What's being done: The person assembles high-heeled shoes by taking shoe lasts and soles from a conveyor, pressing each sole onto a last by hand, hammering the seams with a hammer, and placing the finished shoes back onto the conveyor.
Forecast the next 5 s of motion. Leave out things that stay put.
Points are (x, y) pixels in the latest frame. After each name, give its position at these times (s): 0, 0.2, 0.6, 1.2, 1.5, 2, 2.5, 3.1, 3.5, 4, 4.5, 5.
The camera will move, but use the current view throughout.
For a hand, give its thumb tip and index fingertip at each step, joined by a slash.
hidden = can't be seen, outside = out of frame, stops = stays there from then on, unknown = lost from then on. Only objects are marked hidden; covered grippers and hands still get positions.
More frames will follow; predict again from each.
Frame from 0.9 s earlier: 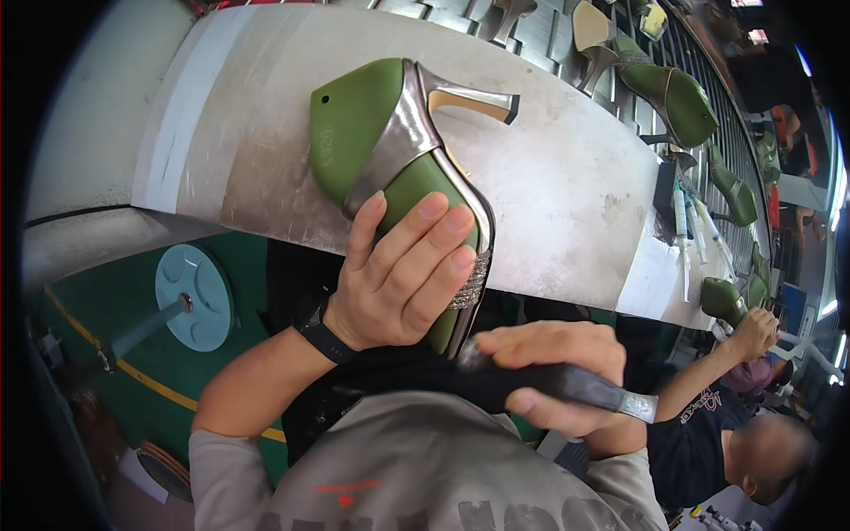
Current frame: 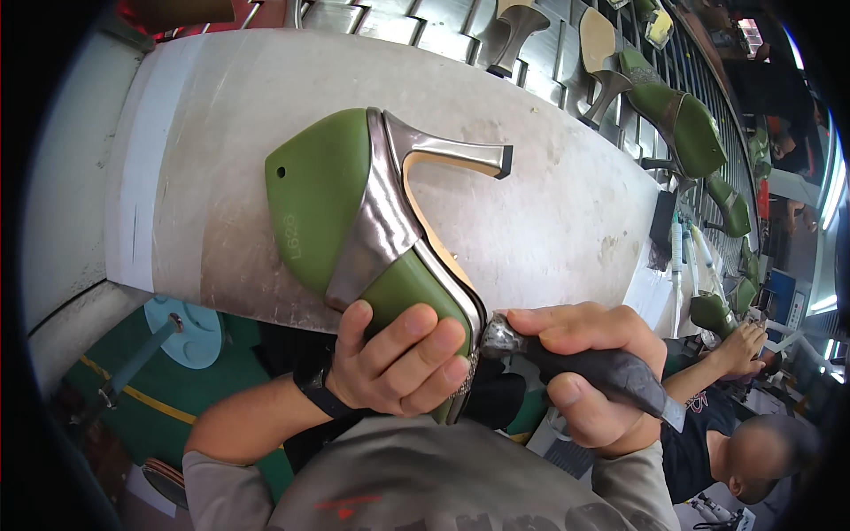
green last with silver high-heeled shoe: (379, 246) (374, 240) (369, 240) (379, 243) (382, 241) (378, 245) (404, 273) (369, 256) (365, 260) (368, 238) outside outside
shoemaker's hammer: (591, 368) (601, 327) (547, 197) (531, 181) (517, 114) (538, 180) (555, 271) (592, 300) (570, 323) (569, 229) (581, 237) (581, 237)
left hand: (453, 363)/(464, 353) (456, 369)/(468, 359) (455, 372)/(466, 363) (403, 326)/(375, 129) (411, 318)/(379, 130) (401, 321)/(383, 140) (382, 314)/(468, 187) (377, 303)/(410, 219) (380, 295)/(411, 212) (375, 253)/(360, 130) (445, 166)/(436, 126) (394, 271)/(383, 261)
right hand: (541, 376)/(551, 327) (561, 338)/(551, 294) (500, 172)/(475, 170) (583, 83)/(531, 107) (520, 10)/(481, 57) (556, 74)/(527, 116) (595, 221)/(562, 227) (702, 289)/(633, 243) (643, 301)/(582, 285) (548, 274)/(564, 214) outside (740, 111)/(738, 103)

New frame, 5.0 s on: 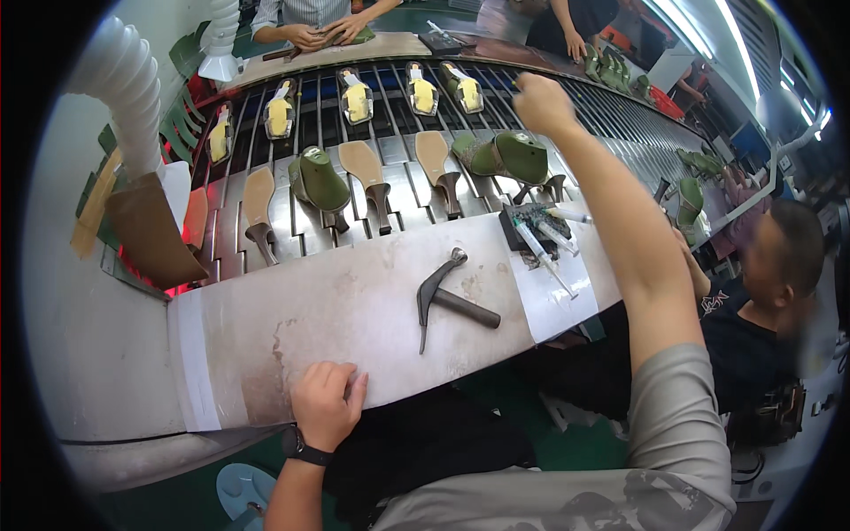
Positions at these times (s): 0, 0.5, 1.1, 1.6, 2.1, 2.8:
green last with glittery upper: (464, 89) (464, 89) (456, 89) (477, 97) (274, 320) (252, 347)
tan sole with heel: (554, 183) (536, 137) (459, 74) (469, 82) (333, 274) (332, 304)
left hand: (362, 371)/(352, 368) (352, 394)/(343, 385) (344, 382)/(334, 381) (347, 385)/(335, 384) (311, 350)/(281, 331) (261, 352)/(245, 308)
right hand: (521, 97)/(520, 91) (546, 152)/(552, 152) (455, 100)/(473, 79) (474, 98)/(491, 76) (312, 277)/(316, 265) (357, 261)/(363, 240)

